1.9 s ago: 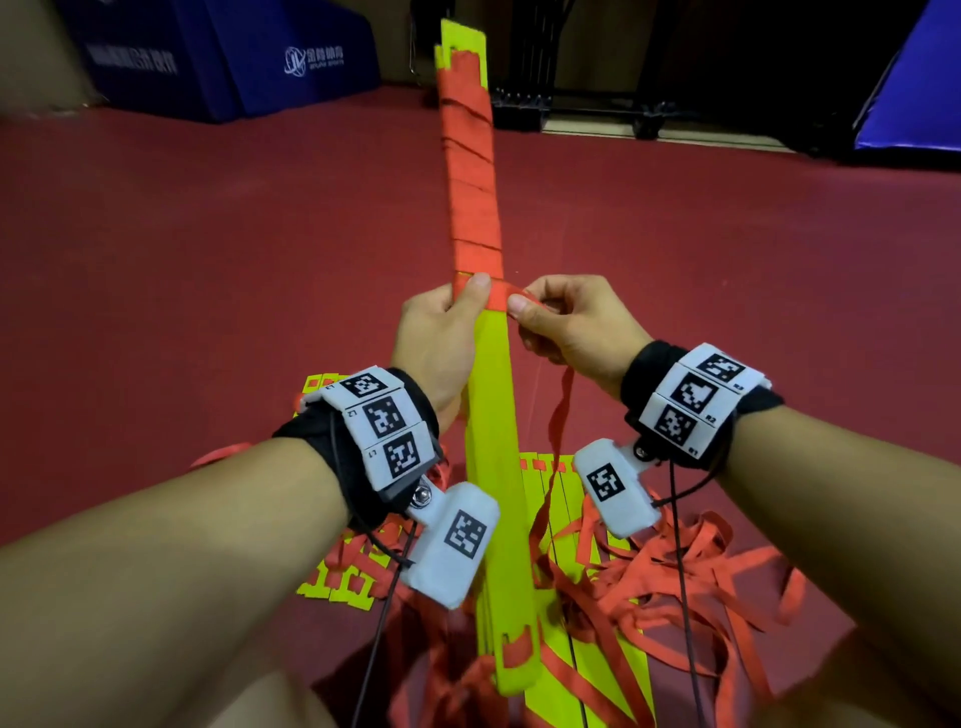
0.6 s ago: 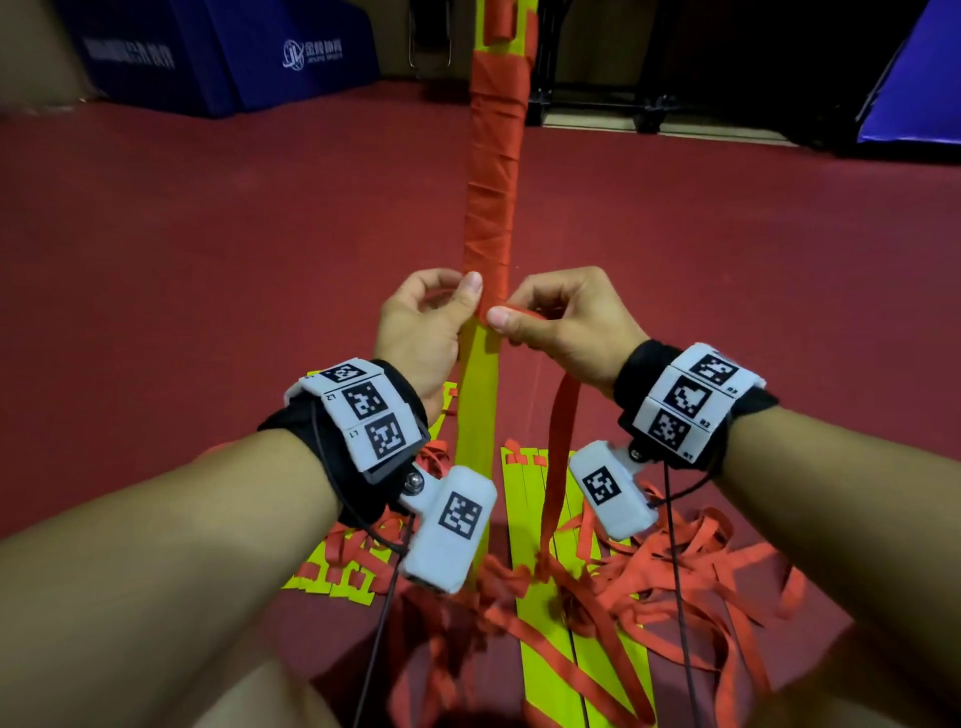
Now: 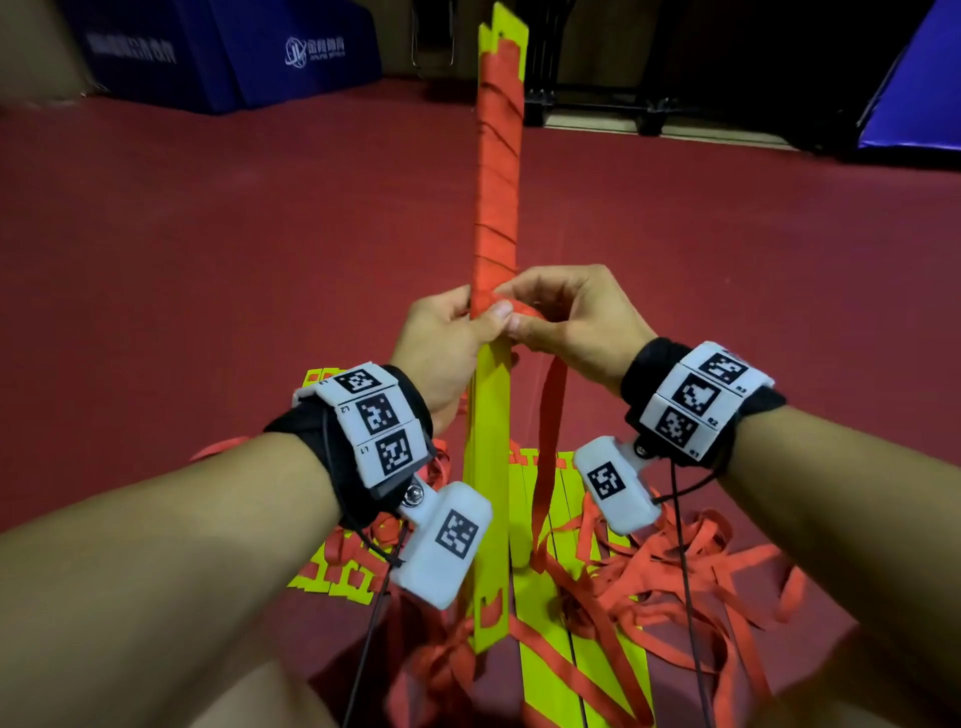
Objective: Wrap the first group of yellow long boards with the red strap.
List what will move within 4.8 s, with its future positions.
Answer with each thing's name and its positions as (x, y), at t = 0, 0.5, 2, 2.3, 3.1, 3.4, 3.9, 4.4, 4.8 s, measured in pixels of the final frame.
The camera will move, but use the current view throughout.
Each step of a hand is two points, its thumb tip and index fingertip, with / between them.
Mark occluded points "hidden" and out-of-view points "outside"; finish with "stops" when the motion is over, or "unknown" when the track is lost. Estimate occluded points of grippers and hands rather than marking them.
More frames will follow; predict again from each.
bundle of long yellow boards: (494, 330) (486, 325) (491, 340) (493, 331) (491, 338) (484, 342) (484, 342) (484, 307) (486, 344)
red strap: (521, 311) (510, 306) (511, 314) (502, 320) (505, 320) (498, 321) (504, 330) (502, 337) (500, 327)
left hand: (503, 311)/(518, 311) (491, 293)/(486, 287) (485, 297)/(485, 298) (496, 305)/(509, 309) (487, 315)/(507, 311) (473, 311)/(479, 310) (515, 307)/(502, 308) (480, 298)/(500, 297) (476, 297)/(478, 290)
right hand: (505, 322)/(498, 308) (515, 308)/(511, 317) (514, 319)/(516, 321) (497, 322)/(514, 320) (510, 318)/(521, 319) (506, 319)/(513, 339) (499, 316)/(520, 351) (509, 328)/(515, 324) (505, 311)/(515, 329)

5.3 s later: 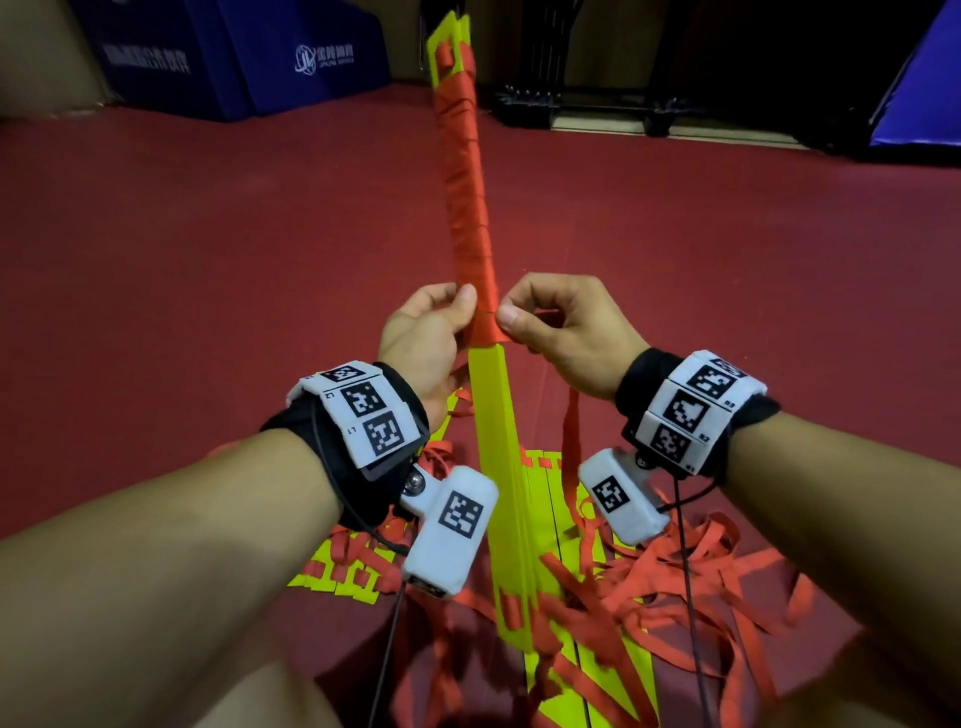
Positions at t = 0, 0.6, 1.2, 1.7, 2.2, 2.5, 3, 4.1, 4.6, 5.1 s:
bundle of long yellow boards: (485, 333) (497, 354) (484, 315) (487, 295) (476, 301) (486, 291) (490, 303) (486, 294) (513, 301) (524, 318)
red strap: (497, 329) (504, 326) (517, 317) (508, 310) (491, 312) (521, 298) (522, 323) (508, 342) (530, 346) (522, 347)
left hand: (474, 295)/(480, 293) (487, 325)/(509, 316) (472, 310)/(481, 294) (492, 307)/(512, 301) (492, 288)/(495, 291) (527, 288)/(514, 292) (525, 291)/(536, 280) (519, 322)/(487, 313) (506, 325)/(525, 327) (516, 330)/(527, 311)
right hand: (494, 313)/(505, 327) (506, 326)/(496, 309) (491, 319)/(505, 340) (496, 312)/(488, 309) (494, 302)/(498, 311) (502, 302)/(521, 321) (483, 325)/(497, 339) (515, 357)/(508, 351) (501, 349)/(538, 345) (517, 349)/(520, 353)

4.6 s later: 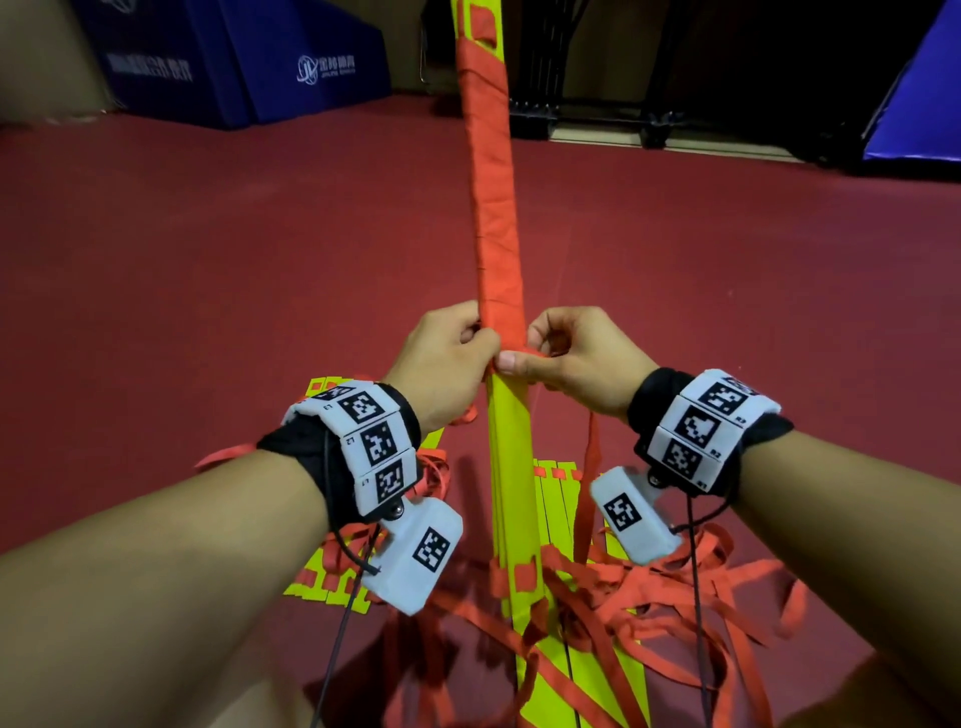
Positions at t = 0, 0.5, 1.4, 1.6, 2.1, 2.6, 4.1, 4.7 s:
bundle of long yellow boards: (503, 312) (514, 329) (512, 355) (505, 353) (500, 307) (513, 339) (491, 342) (496, 335)
red strap: (520, 357) (512, 358) (527, 352) (512, 354) (513, 342) (525, 339) (529, 369) (520, 381)
left hand: (496, 336)/(515, 339) (506, 342)/(517, 323) (514, 347)/(525, 350) (498, 343)/(511, 344) (484, 331)/(506, 321) (511, 332)/(529, 335) (543, 346)/(525, 357) (497, 360)/(507, 344)
right hand: (491, 360)/(528, 356) (507, 360)/(510, 363) (500, 364)/(525, 354) (517, 352)/(524, 348) (514, 333)/(530, 373) (500, 347)/(524, 345) (500, 380)/(506, 366) (525, 371)/(535, 381)

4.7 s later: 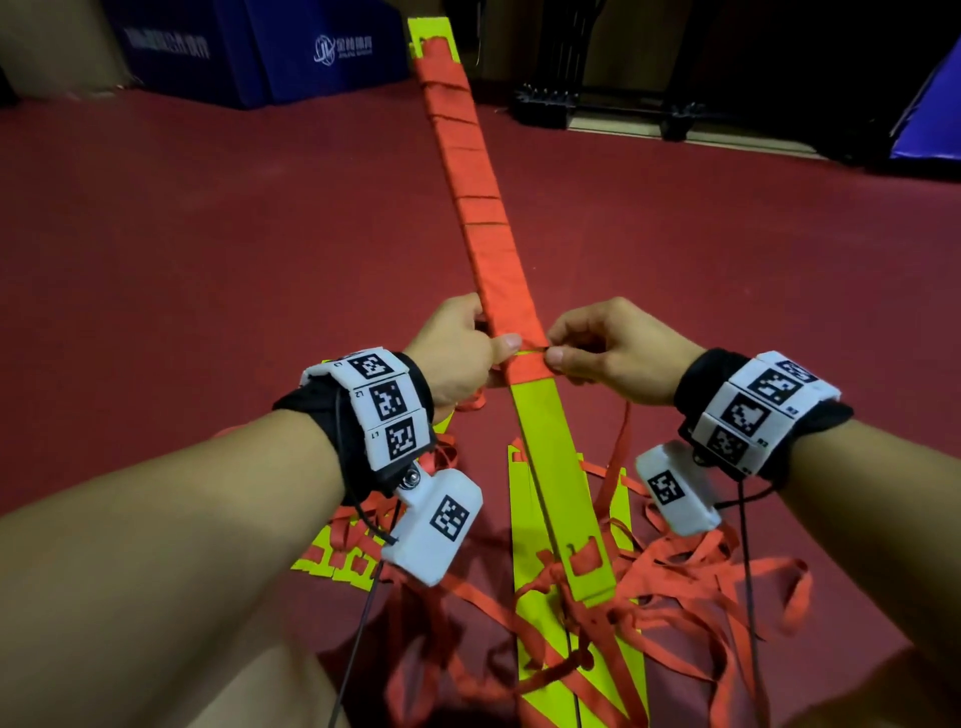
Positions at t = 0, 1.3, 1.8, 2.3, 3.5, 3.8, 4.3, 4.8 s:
bundle of long yellow boards: (514, 318) (526, 339) (518, 336) (515, 347) (516, 330) (516, 331) (511, 332) (504, 309)
red strap: (536, 365) (529, 360) (539, 377) (517, 358) (537, 364) (533, 356) (553, 356) (530, 355)
left hand: (513, 344)/(525, 327) (512, 339)/(526, 304) (542, 358)/(519, 299) (504, 329)/(519, 319) (519, 356)/(528, 327) (503, 347)/(508, 307) (543, 349)/(522, 297) (509, 348)/(514, 304)
right hand: (542, 355)/(552, 366) (525, 352)/(567, 380) (510, 399)/(548, 392) (511, 358)/(548, 374) (550, 365)/(557, 374) (541, 356)/(556, 380) (508, 372)/(525, 369) (534, 362)/(553, 363)

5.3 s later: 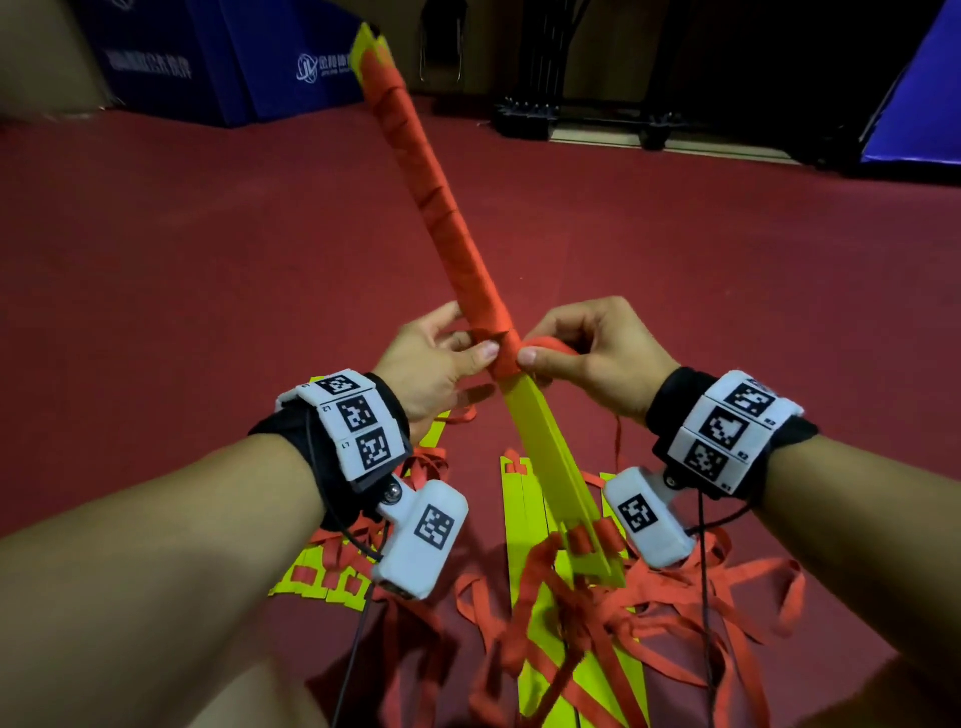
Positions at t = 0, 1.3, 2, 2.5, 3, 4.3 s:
bundle of long yellow boards: (490, 323) (474, 329) (463, 318) (477, 302) (463, 316) (468, 311)
red strap: (542, 345) (523, 367) (507, 384) (501, 382) (489, 388) (497, 372)
left hand: (497, 354)/(499, 316) (510, 355)/(489, 317) (476, 374)/(498, 313) (523, 351)/(497, 330) (520, 335)/(455, 307) (459, 315)/(477, 281)
right hand: (518, 356)/(528, 363) (531, 366)/(532, 382) (492, 394)/(499, 388) (490, 396)/(517, 382) (499, 395)/(507, 384) (499, 379)/(501, 394)

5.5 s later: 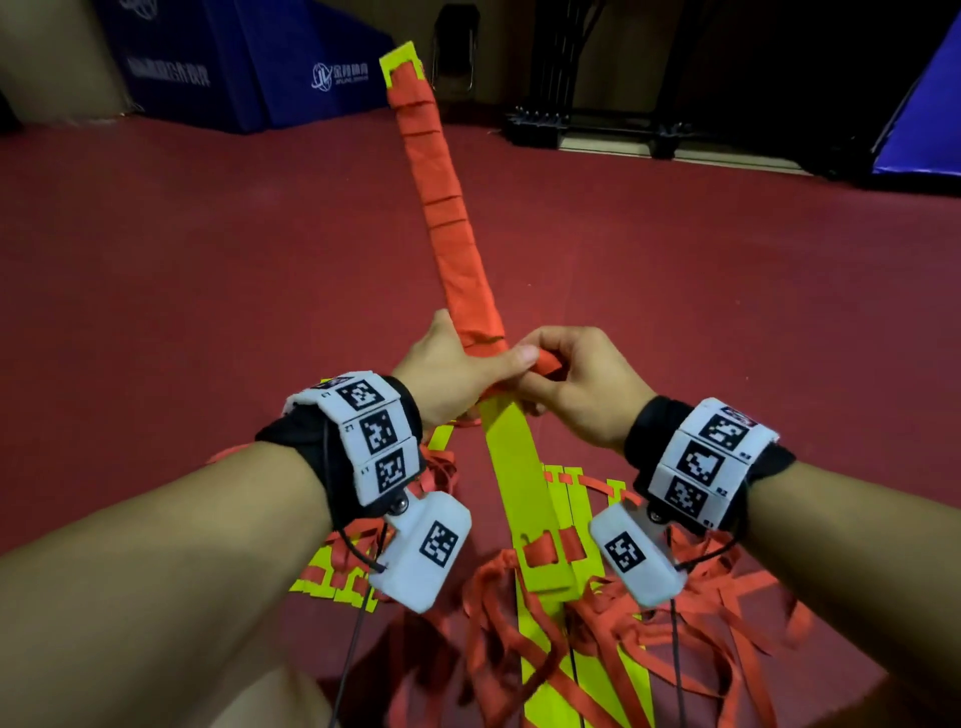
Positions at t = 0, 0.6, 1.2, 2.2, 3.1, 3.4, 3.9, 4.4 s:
bundle of long yellow boards: (479, 327) (466, 338) (442, 317) (456, 308) (421, 294) (420, 293) (423, 293) (423, 307)
red strap: (542, 362) (498, 372) (575, 535) (598, 537) (609, 420) (607, 405) (603, 417) (601, 394)
left hand: (555, 342)/(488, 344) (484, 378)/(484, 352) (466, 363)/(461, 325) (494, 355)/(471, 320) (466, 335)/(439, 309) (461, 332)/(436, 310) (467, 331)/(438, 305) (447, 330)/(423, 243)
right hand: (508, 376)/(513, 377) (520, 391)/(521, 357) (537, 492)/(543, 474) (583, 548)/(551, 488) (592, 440)/(599, 446) (587, 421)/(607, 436) (586, 455)/(592, 445) (573, 423)/(584, 417)

